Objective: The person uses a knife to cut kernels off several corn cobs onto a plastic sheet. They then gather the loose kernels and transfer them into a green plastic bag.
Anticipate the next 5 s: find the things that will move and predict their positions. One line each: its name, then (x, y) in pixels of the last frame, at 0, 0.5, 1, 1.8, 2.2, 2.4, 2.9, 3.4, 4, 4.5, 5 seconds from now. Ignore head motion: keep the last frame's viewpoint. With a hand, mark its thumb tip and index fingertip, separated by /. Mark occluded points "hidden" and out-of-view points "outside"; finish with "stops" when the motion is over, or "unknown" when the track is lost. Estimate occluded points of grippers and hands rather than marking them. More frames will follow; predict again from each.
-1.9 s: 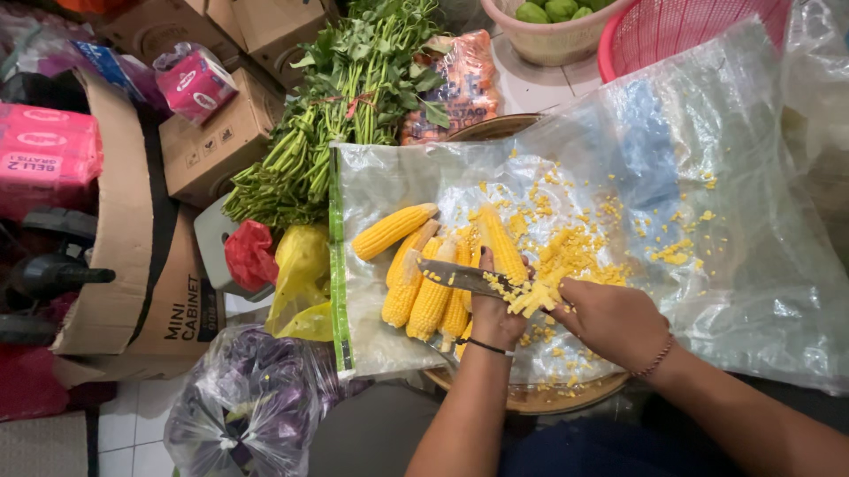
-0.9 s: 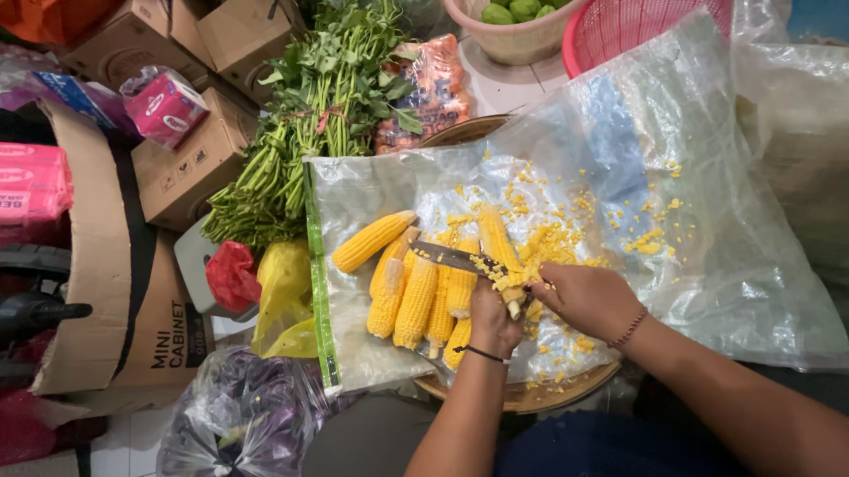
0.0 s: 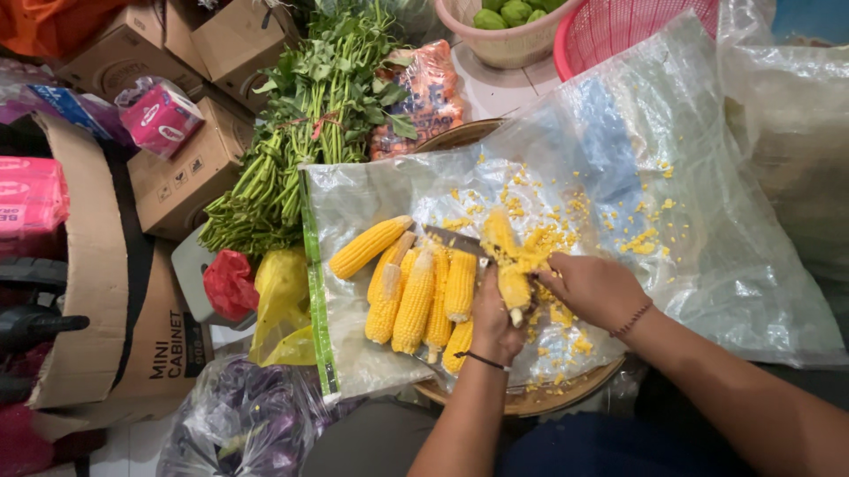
kitchen knife: (483, 249) (499, 222) (506, 219) (467, 301) (466, 291) (464, 273) (474, 261) (499, 230) (472, 296) (465, 286) (474, 286)
partly shaved corn cob: (508, 262) (526, 263) (531, 266) (461, 252) (469, 258) (496, 257) (500, 259) (532, 266) (469, 255) (487, 261) (475, 255)
left hand: (495, 265)/(520, 264) (509, 265)/(531, 260) (514, 267)/(534, 261) (444, 247)/(462, 246) (452, 259)/(462, 248) (481, 266)/(488, 251) (486, 262)/(507, 256) (516, 272)/(519, 251) (454, 254)/(454, 233) (477, 265)/(470, 248) (454, 259)/(472, 247)
right hand: (540, 273)/(559, 274) (553, 254)/(569, 259) (559, 250)/(575, 255) (544, 322)/(559, 317) (537, 316)/(556, 305) (535, 300)/(551, 292) (541, 289)/(557, 284) (556, 260)/(573, 261) (544, 320)/(561, 315) (532, 308)/(551, 301) (542, 309)/(561, 305)

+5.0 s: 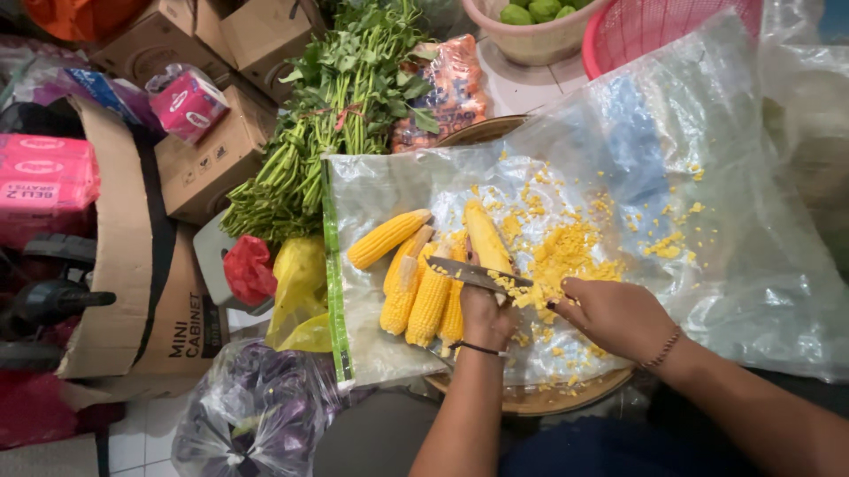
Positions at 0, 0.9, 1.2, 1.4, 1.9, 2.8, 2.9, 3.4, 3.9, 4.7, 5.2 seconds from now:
kitchen knife: (488, 278) (498, 247) (500, 234) (505, 233) (519, 216) (526, 206) (528, 205) (495, 258) (479, 282) (492, 267) (484, 296)
partly shaved corn cob: (490, 248) (527, 253) (537, 255) (533, 254) (548, 262) (546, 263) (550, 265) (509, 243) (498, 246) (489, 235) (463, 244)
left hand: (469, 251)/(487, 239) (513, 261)/(527, 250) (519, 262)/(537, 256) (519, 259)/(536, 253) (529, 267)/(547, 253) (529, 266)/(547, 264) (532, 267)/(550, 263) (487, 249)/(506, 240) (483, 256)/(491, 238) (466, 258)/(498, 245) (438, 241)/(475, 240)
right hand: (556, 304)/(575, 301) (563, 278)/(583, 277) (564, 265)/(575, 258) (566, 265)/(584, 260) (571, 250)/(589, 251) (580, 240)/(599, 243) (579, 239)/(598, 242) (566, 284)/(586, 285) (542, 305)/(567, 297) (571, 296)/(582, 293) (555, 319)/(572, 307)

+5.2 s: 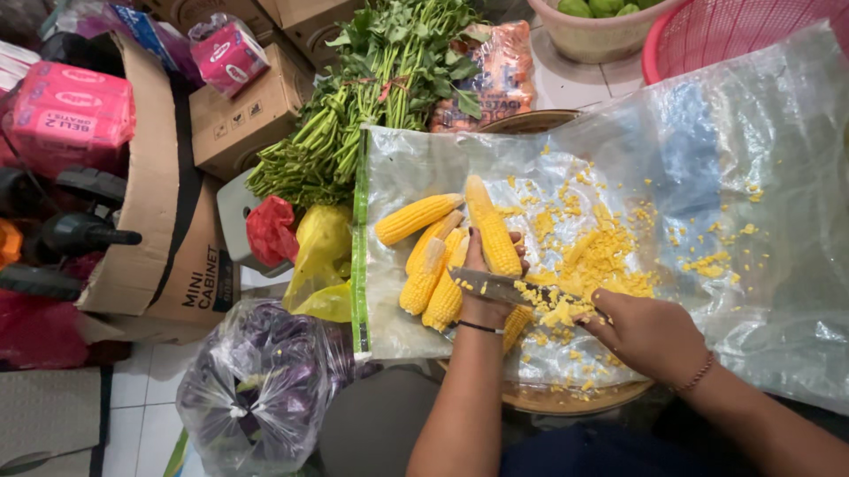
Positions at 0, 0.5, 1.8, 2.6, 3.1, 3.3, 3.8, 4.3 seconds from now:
kitchen knife: (511, 289) (505, 288) (515, 269) (524, 257) (524, 246) (530, 250) (522, 265) (506, 283)
partly shaved corn cob: (494, 235) (510, 242) (538, 252) (557, 266) (568, 271) (562, 268) (520, 249) (515, 257)
left hand: (468, 228)/(507, 232) (487, 237)/(518, 242) (516, 250)/(545, 254) (541, 263)/(569, 265) (550, 271)/(576, 271) (545, 267)/(573, 268) (505, 252)/(530, 246) (498, 250)/(504, 237)
right hand: (582, 321)/(601, 311) (572, 318)/(598, 309) (580, 303)/(600, 303) (586, 292)/(607, 290) (588, 285)/(609, 283) (592, 287)/(612, 284) (588, 301)/(604, 297) (572, 316)/(592, 309)

